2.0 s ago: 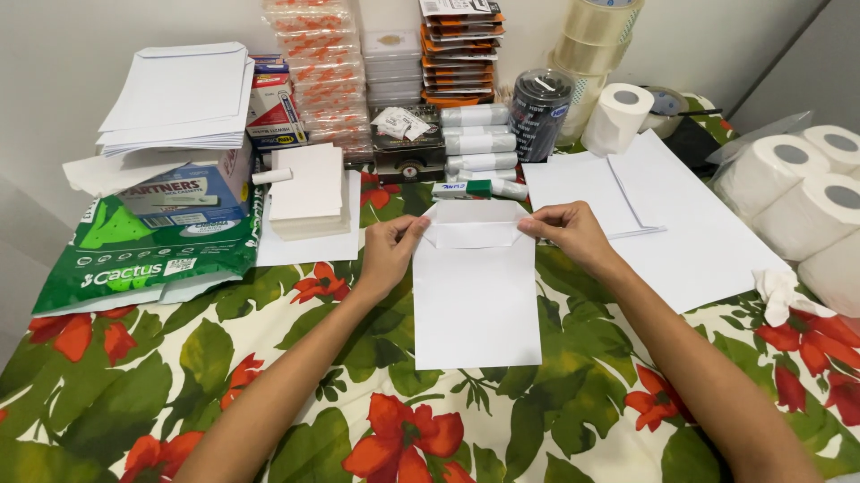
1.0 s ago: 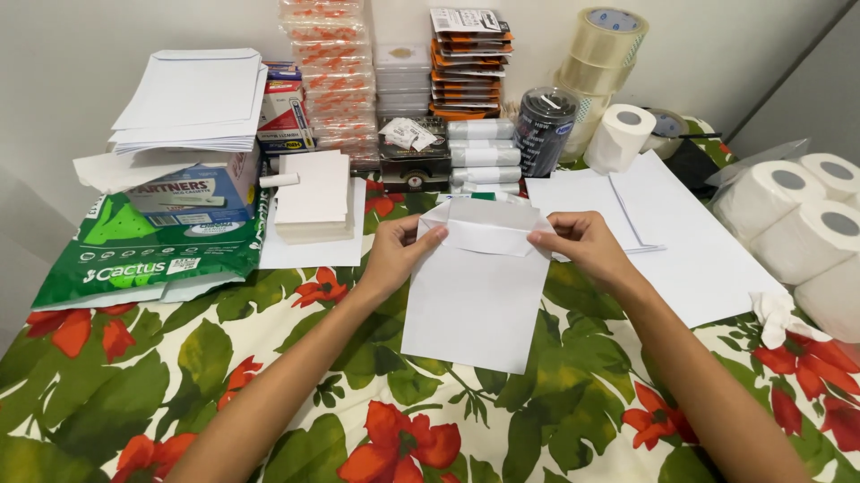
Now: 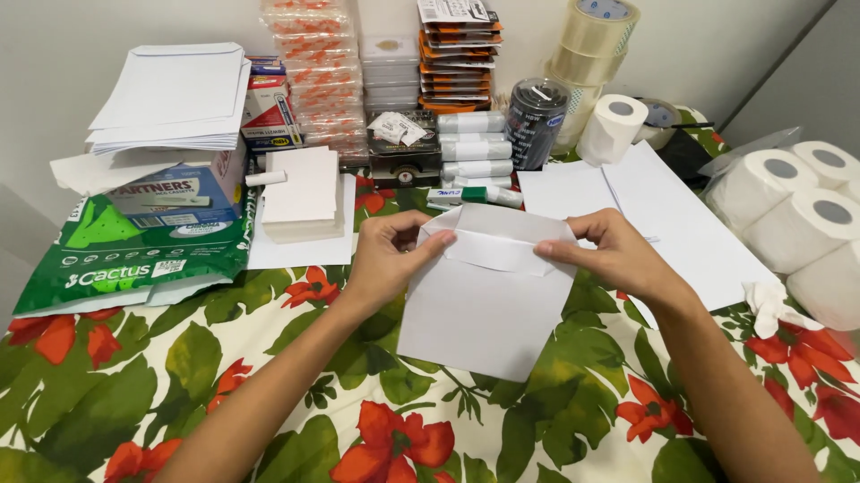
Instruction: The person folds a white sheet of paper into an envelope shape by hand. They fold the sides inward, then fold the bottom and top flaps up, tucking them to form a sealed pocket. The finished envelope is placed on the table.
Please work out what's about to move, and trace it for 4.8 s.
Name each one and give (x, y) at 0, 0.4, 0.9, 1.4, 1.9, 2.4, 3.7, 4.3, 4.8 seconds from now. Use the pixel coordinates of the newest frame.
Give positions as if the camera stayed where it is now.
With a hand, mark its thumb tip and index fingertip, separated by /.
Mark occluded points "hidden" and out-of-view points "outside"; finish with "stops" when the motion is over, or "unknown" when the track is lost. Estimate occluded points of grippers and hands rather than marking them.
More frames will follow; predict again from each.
white paper envelope: (486, 295) (498, 330) (469, 336) (433, 347) (427, 357) (402, 352) (496, 352) (493, 360) (486, 353)
left hand: (451, 234)/(443, 239) (484, 269)/(476, 271) (467, 262)/(459, 269) (448, 264)/(445, 265) (451, 279)/(451, 281) (444, 271)/(441, 275) (466, 292)/(456, 271) (458, 368)/(436, 302) (465, 382)/(439, 307)
right hand: (535, 257)/(530, 265) (493, 277)/(497, 262) (491, 283)/(494, 286) (515, 313)/(532, 314) (523, 341)/(550, 316) (508, 330)/(506, 293) (466, 265)/(460, 266) (424, 292)/(415, 290) (456, 360)/(460, 299)

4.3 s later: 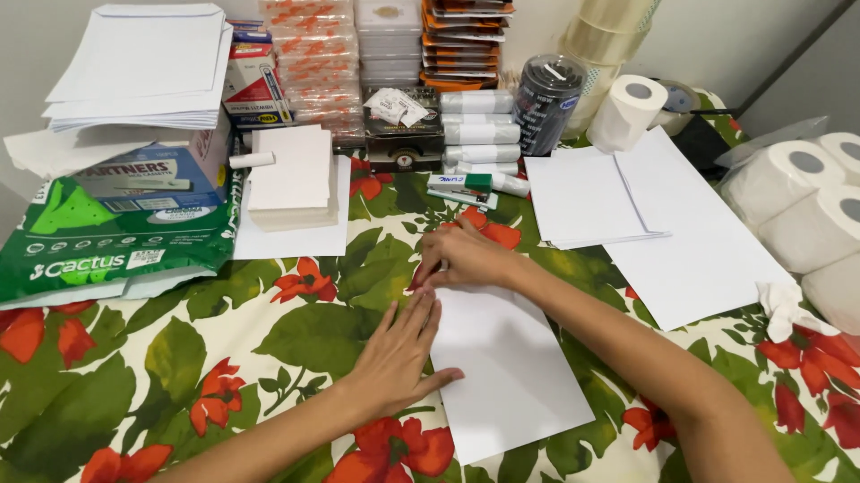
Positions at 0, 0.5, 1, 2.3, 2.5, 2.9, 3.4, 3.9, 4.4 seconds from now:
left hand: (463, 374)/(440, 302) (469, 387)/(442, 306) (483, 390)/(458, 307) (527, 352)/(509, 292) (532, 370)/(510, 295) (534, 376)/(514, 303) (533, 372)/(516, 302) (531, 369)/(516, 300) (531, 366)/(509, 298)
right hand: (426, 290)/(417, 287) (460, 364)/(466, 299) (484, 353)/(497, 291) (548, 317)/(526, 298) (548, 317)/(522, 292) (550, 321)/(520, 291) (543, 312)/(512, 283) (541, 309)/(527, 276) (539, 304)/(513, 279)

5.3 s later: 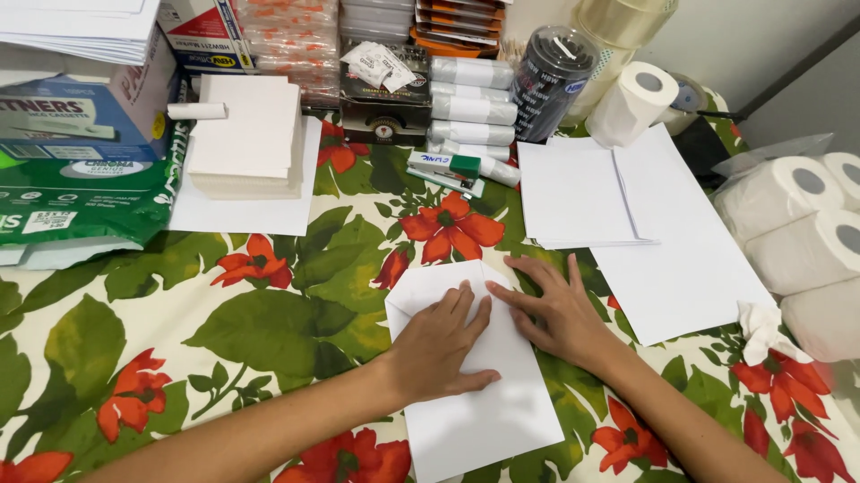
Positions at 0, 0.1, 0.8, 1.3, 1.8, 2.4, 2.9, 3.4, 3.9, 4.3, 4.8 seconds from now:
white paper envelope: (473, 370) (473, 371) (472, 369) (472, 370) (473, 369) (453, 348) (454, 345) (451, 355) (417, 324) (282, 302) (239, 318)
left hand: (497, 376)/(487, 301) (497, 377)/(486, 302) (500, 376)/(486, 297) (500, 377)/(485, 298) (499, 375)/(489, 301) (395, 289)/(390, 271) (400, 268)/(407, 270) (399, 279)/(402, 279) (358, 256)/(358, 247) (208, 234)/(204, 224) (187, 266)/(159, 259)
right hand: (516, 311)/(487, 290) (520, 314)/(487, 296) (526, 321)/(501, 292) (514, 314)/(498, 277) (498, 280)/(483, 252) (502, 290)/(508, 261) (511, 278)/(509, 270) (504, 287)/(504, 282) (499, 280)/(491, 262) (487, 299)/(476, 284) (532, 273)/(524, 259)

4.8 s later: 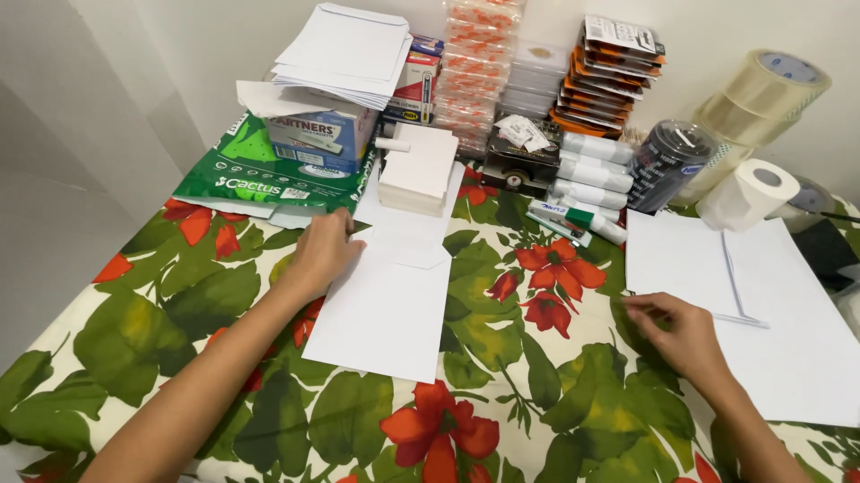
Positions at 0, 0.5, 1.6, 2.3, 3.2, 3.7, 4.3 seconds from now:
white paper envelope: (685, 266) (685, 266) (688, 260) (718, 300) (573, 311) (586, 319) (576, 328)
left hand: (363, 245)/(348, 236) (541, 286)/(526, 278) (711, 300)/(709, 287) (692, 250)/(694, 180) (555, 271)/(560, 263) (573, 291)/(596, 287) (595, 279)/(587, 284)
right hand: (631, 314)/(624, 302) (727, 302)/(744, 286) (755, 306)/(771, 307) (855, 291)/(849, 283) (676, 261)/(707, 252) (616, 306)/(629, 279) (630, 298)/(620, 291)

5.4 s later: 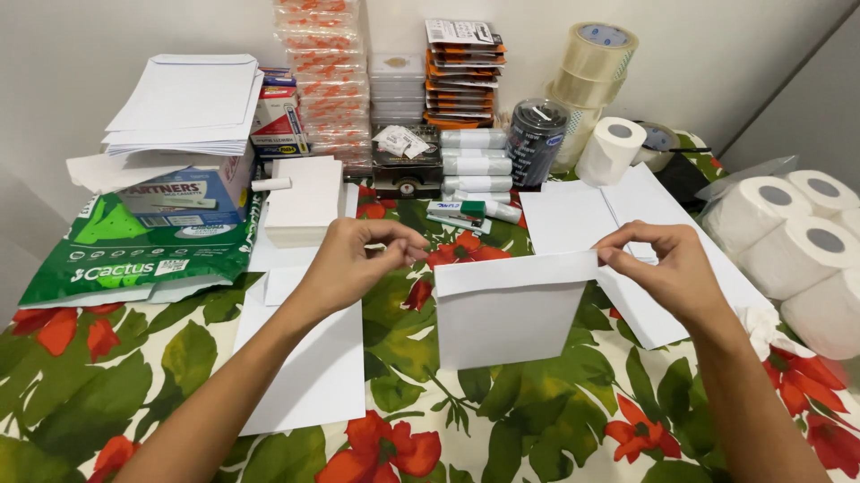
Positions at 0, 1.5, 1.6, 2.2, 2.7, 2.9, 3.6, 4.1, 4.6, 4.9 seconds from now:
white paper envelope: (511, 311) (476, 329) (481, 330) (490, 352) (510, 328) (526, 327) (524, 332) (538, 350) (512, 321) (513, 320)
left hand: (407, 242)/(426, 246) (455, 231)/(466, 257) (457, 221)/(467, 254) (497, 265)/(480, 298) (465, 258)/(507, 239) (502, 304)/(506, 277) (491, 259)/(488, 242) (506, 277)/(519, 260) (475, 239)/(481, 239) (473, 240)/(479, 241)
right hand: (600, 251)/(595, 253) (575, 294)/(560, 309) (581, 297)/(572, 312) (537, 316)/(521, 325) (550, 295)/(546, 278) (557, 289)/(556, 273) (533, 280)/(548, 251) (527, 292)/(545, 262) (501, 292)/(523, 251) (505, 287)/(515, 272)

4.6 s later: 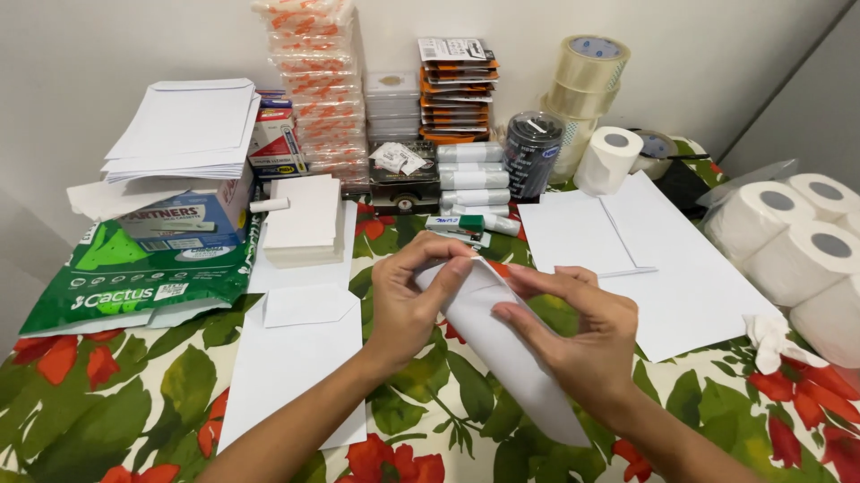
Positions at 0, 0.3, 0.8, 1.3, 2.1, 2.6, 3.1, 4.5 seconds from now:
white paper envelope: (505, 342) (507, 342) (507, 350) (504, 361) (504, 376) (517, 362) (516, 374) (489, 310)
left hand: (465, 260)/(472, 259) (463, 262)/(469, 262) (467, 272)/(469, 261) (460, 275)/(463, 276) (451, 291)/(458, 294) (491, 313)/(489, 299) (447, 279)/(501, 242) (483, 289)/(476, 269)
right hand: (494, 312)/(515, 271) (498, 307)/(507, 292) (498, 313)/(503, 303) (498, 321)/(516, 299) (503, 348)/(507, 326) (521, 327)/(532, 307) (528, 319)/(528, 294) (531, 287)/(541, 261)

